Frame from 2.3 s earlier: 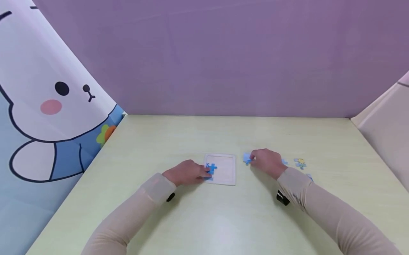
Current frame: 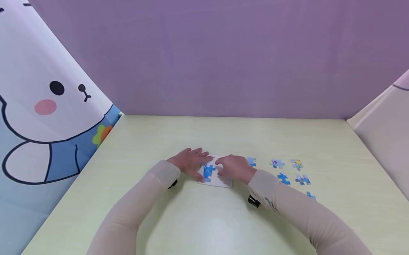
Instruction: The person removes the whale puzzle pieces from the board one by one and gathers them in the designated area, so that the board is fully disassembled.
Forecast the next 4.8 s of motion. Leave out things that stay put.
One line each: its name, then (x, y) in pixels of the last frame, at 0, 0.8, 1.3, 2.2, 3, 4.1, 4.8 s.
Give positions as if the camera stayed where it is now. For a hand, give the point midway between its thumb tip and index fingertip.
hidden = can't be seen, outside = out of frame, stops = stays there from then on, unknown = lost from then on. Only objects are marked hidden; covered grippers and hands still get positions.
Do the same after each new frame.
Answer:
blue whale-pattern edge puzzle piece: (209, 169) (209, 169) (207, 170) (213, 171) (245, 174) (256, 178) (255, 178)
right hand: (215, 170) (210, 172) (208, 169) (215, 170) (247, 171) (257, 175) (256, 175)

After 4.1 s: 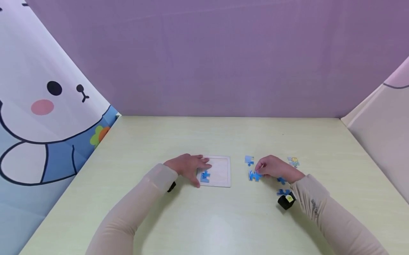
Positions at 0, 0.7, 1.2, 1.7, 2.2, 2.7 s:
right hand: (255, 173) (254, 172) (230, 173) (209, 181) (206, 179) (212, 173)

